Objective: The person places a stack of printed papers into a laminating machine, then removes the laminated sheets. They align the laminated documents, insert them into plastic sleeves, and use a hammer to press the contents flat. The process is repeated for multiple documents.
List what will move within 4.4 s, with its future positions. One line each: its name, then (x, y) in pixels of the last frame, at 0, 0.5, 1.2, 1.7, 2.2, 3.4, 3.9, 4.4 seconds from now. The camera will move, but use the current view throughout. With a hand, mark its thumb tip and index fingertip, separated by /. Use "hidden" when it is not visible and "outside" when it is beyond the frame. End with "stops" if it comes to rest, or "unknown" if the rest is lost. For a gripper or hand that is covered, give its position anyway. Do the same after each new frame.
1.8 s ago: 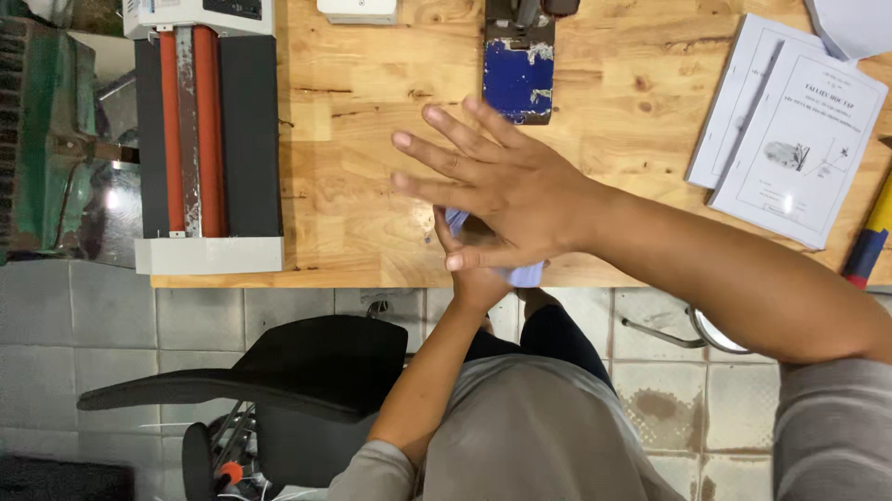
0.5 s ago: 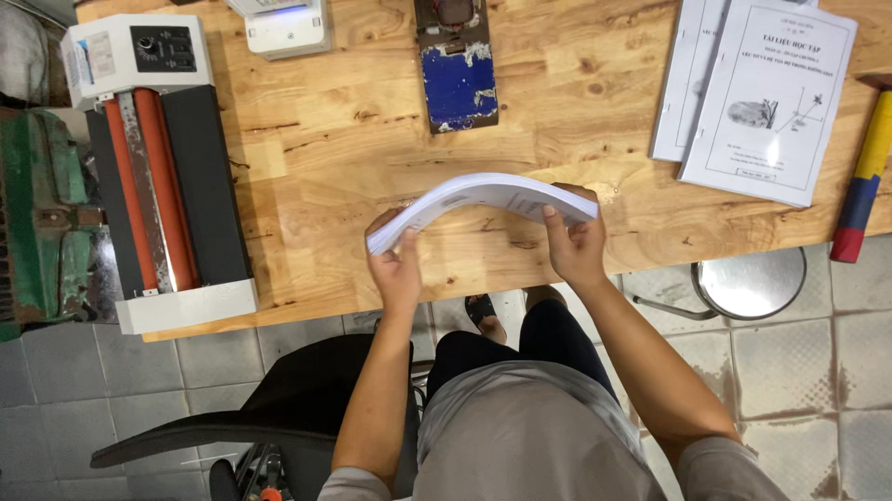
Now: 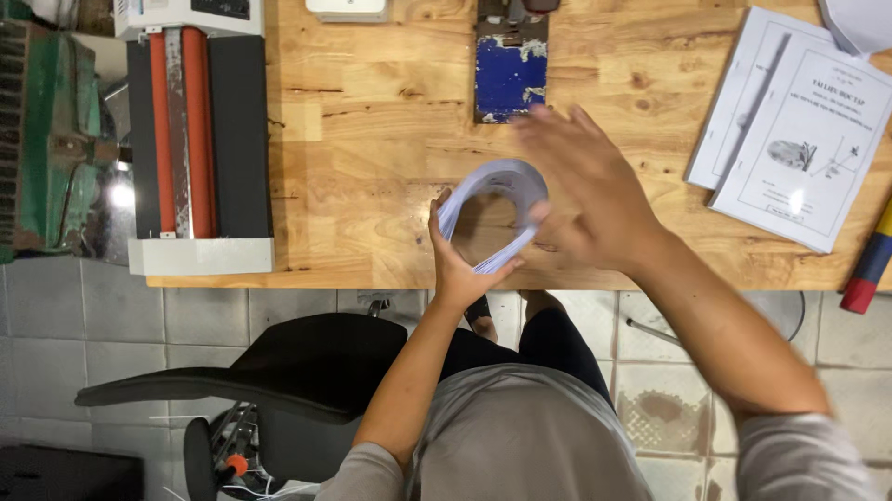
printed paper booklet: (493, 209) (483, 220) (512, 206) (500, 232) (486, 236) (562, 241) stops
left hand: (520, 264)/(433, 204) (520, 262)/(434, 197) (464, 218)/(458, 204) (463, 255)/(399, 203) (511, 248)/(526, 230) (504, 234)/(498, 223) (509, 236)/(501, 223) (503, 239)/(499, 234)
right hand: (531, 207)/(521, 146) (477, 233)/(451, 152) (549, 221)/(554, 204) (531, 239)/(532, 221) (552, 245)/(548, 220) unknown

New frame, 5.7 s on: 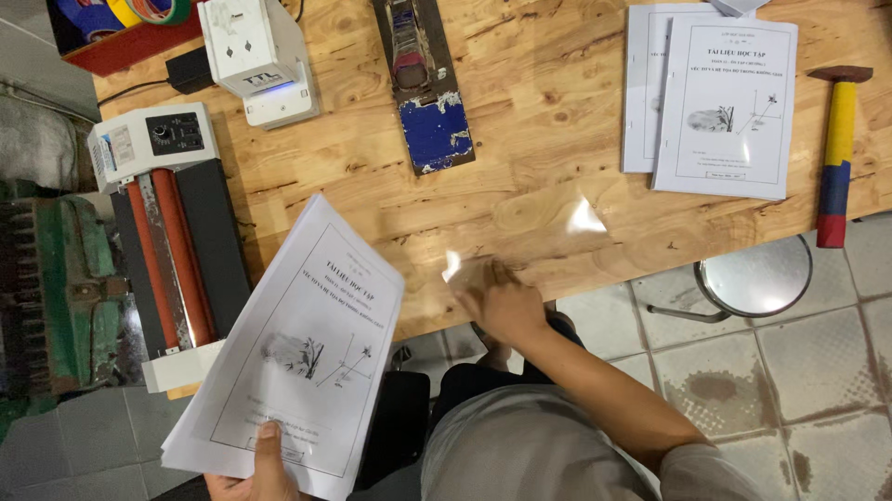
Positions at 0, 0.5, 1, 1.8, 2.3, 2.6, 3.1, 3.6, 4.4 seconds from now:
printed paper booklet: (295, 355) (473, 279) (520, 263) (444, 236) (418, 278) (412, 278) (401, 283) (404, 288) (445, 253)
heavy-duty stapler with blue base: (418, 72) (418, 72) (418, 72) (418, 72) (418, 72) (423, 82) (447, 121) stops
left hand: (275, 420)/(241, 399) (425, 306)/(416, 289) (457, 276)/(443, 260) (381, 276)/(361, 264) (464, 310)/(375, 281) (455, 307)/(363, 276) (453, 305)/(352, 283) (449, 306)/(353, 279) (413, 275)/(394, 258)
right hand: (473, 289)/(495, 265) (547, 231)/(542, 183) (566, 203)/(569, 202) (518, 235)/(523, 217) (483, 268)/(454, 241) (404, 82)/(410, 38) (382, 304)/(349, 218) (386, 273)/(331, 234) (476, 264)/(474, 254)

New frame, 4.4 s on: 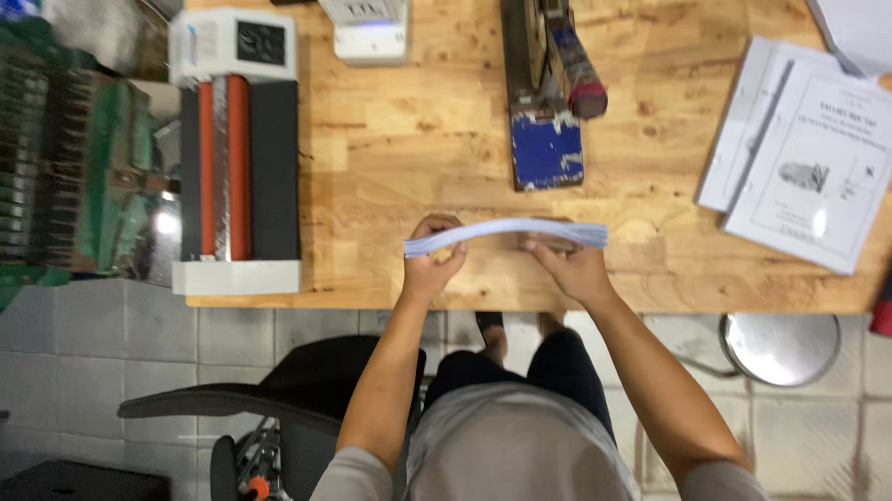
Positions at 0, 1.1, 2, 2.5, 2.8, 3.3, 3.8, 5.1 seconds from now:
printed paper booklet: (506, 230) (521, 219) (507, 219) (506, 219) (503, 217) (506, 219) (506, 221) (520, 162)
left hand: (469, 242)/(456, 220) (446, 223)/(440, 216) (440, 234)/(435, 224) (439, 235)/(433, 221) (436, 231)/(430, 218) (439, 232)/(433, 219) (441, 230)/(436, 217) (466, 161)/(462, 168)
right hand: (533, 249)/(533, 239) (614, 231)/(623, 219) (600, 234)/(623, 200) (600, 232)/(624, 199) (598, 231)/(624, 196) (596, 231)/(624, 196) (601, 229)/(604, 212) (603, 116)/(611, 123)

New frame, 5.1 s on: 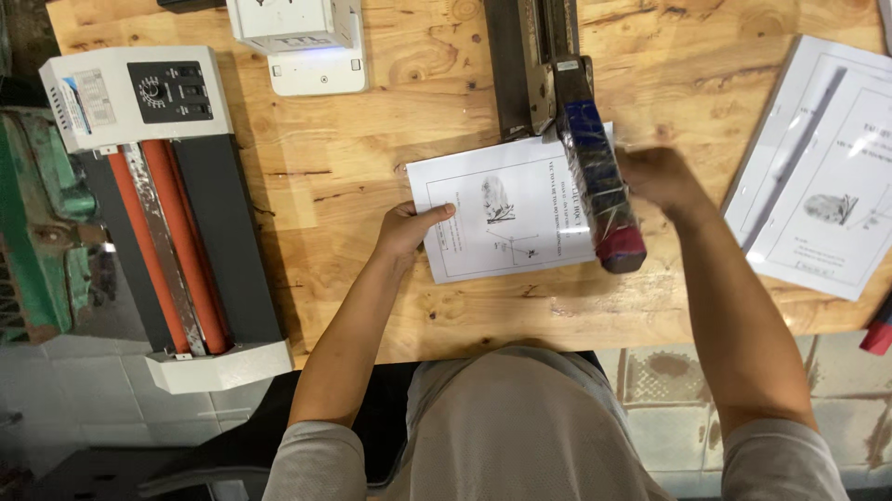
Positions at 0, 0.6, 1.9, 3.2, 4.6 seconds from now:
printed paper booklet: (513, 206) (506, 217) (601, 181) (577, 230) (537, 212)
hammer with yellow, blue and red handle: (881, 328) (881, 328) (881, 328) (881, 328) (633, 312)
heavy-duty stapler with blue base: (551, 90) (551, 90) (585, 80) (516, 143) (516, 143)
left hand: (451, 209)/(446, 209) (467, 207)/(465, 201) (654, 229)/(628, 212) (552, 282)/(555, 256) (544, 276)/(618, 224)
right hand: (611, 151)/(618, 152) (660, 134)/(682, 97) (660, 133)/(647, 134) (830, 234)/(856, 209) (617, 304)/(630, 298)

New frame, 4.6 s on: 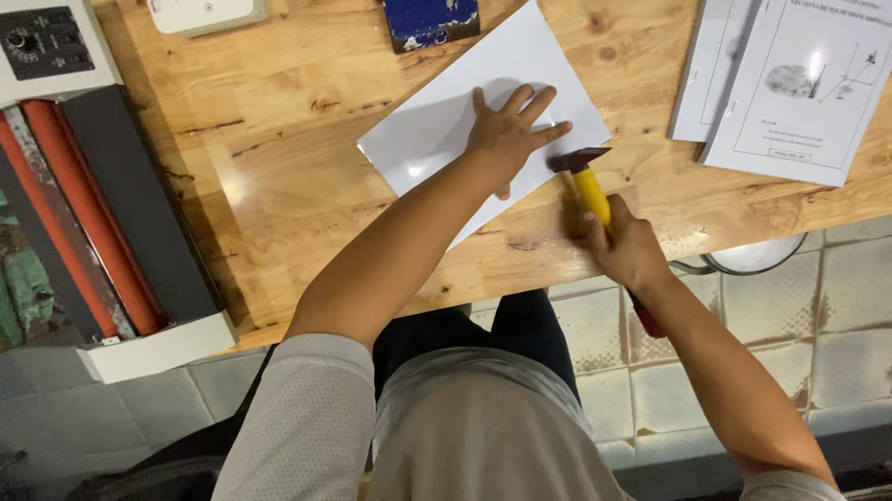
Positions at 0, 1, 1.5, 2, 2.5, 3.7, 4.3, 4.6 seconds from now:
printed paper booklet: (481, 122) (483, 128) (498, 135) (495, 130) (486, 135) (816, 76) (797, 76) (797, 76)
hammer with yellow, blue and red handle: (602, 220) (602, 230) (534, 272) (525, 276) (519, 277) outside stops
left hand: (499, 196)/(572, 122) (434, 244)/(415, 253) (449, 245)/(446, 257) (449, 245)/(446, 255) (445, 240)/(444, 249) (736, 93)/(721, 92) (649, 139)/(638, 108) (424, 223)/(412, 210)
right hand: (585, 215)/(600, 208) (573, 219)/(592, 217) (522, 269)/(539, 255) (520, 273)/(536, 265) (513, 269)/(530, 256) outside outside (751, 50)/(745, 3)

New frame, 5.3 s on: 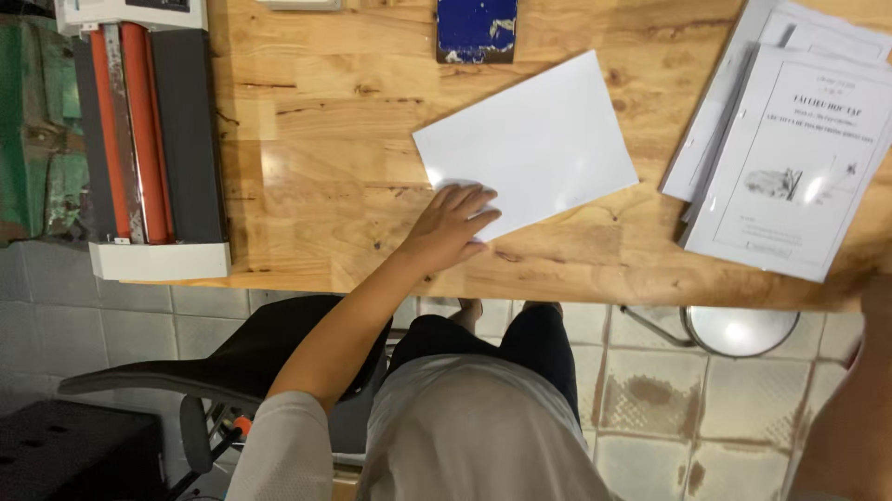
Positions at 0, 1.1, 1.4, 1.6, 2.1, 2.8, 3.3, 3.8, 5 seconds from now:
printed booklet with glossy cover: (527, 145) (510, 146) (519, 133) (523, 140) (516, 140) (518, 145) (515, 139) (514, 136) (738, 151)
hammer with yellow, blue and red handle: hidden (534, 283) (531, 276) (529, 282) (526, 276) (614, 245) (598, 245) (619, 252) (877, 202)
left hand: (479, 236)/(494, 206) (464, 238)/(521, 185) (465, 237)/(521, 179) (467, 239)/(510, 164) (463, 235)/(507, 160) (530, 172)/(599, 162) (523, 173)/(593, 161) (499, 197)/(517, 128) (672, 140)/(654, 133)
right hand: (862, 224)/(889, 232) (520, 271)/(530, 272) (516, 278)/(535, 278) (517, 282)/(537, 280) (519, 278)/(535, 277) (602, 244)/(621, 256) (585, 251)/(603, 256) (597, 238)/(612, 235) (838, 151)/(803, 152)

